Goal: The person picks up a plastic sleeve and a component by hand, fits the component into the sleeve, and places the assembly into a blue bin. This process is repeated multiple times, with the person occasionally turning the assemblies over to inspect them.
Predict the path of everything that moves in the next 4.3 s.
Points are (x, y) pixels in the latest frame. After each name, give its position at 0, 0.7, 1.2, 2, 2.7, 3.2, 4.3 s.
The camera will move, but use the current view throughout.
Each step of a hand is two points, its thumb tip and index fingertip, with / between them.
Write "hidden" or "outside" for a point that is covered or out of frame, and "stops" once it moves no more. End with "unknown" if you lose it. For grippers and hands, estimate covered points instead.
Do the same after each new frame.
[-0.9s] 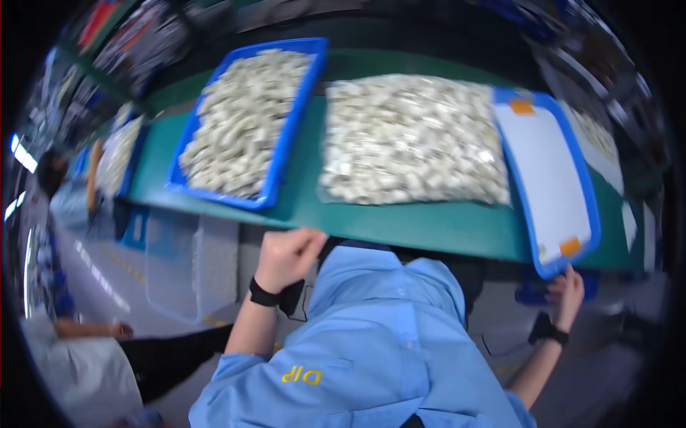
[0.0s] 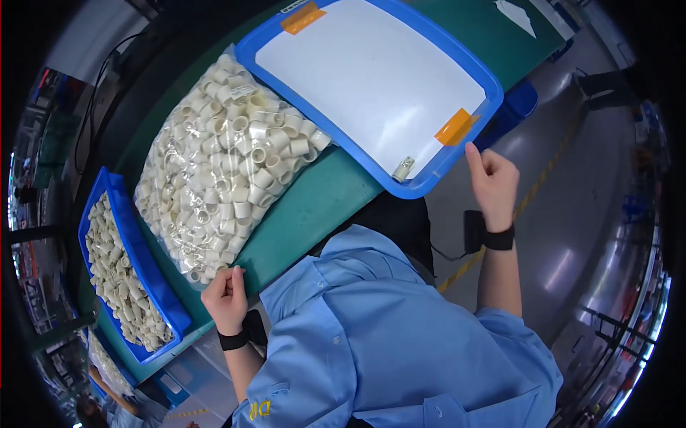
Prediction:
cream socket component with metal contacts: (403, 168) (364, 136) (250, 170) (171, 195) (182, 194) (185, 195) (199, 206)
cream plastic sleeve: hidden hidden hidden (220, 180) (210, 193) stops
left hand: (237, 267)/(240, 271) (179, 230)/(178, 226) (189, 179)/(184, 169) (228, 195)/(212, 166) (216, 202)/(207, 165) (214, 200)/(206, 167) (217, 196)/(203, 172)
right hand: (461, 160)/(466, 163) (397, 135)/(400, 127) (325, 139)/(308, 125) (231, 197)/(211, 186) (237, 205)/(206, 197) (225, 208)/(200, 194) (215, 213)/(209, 189)

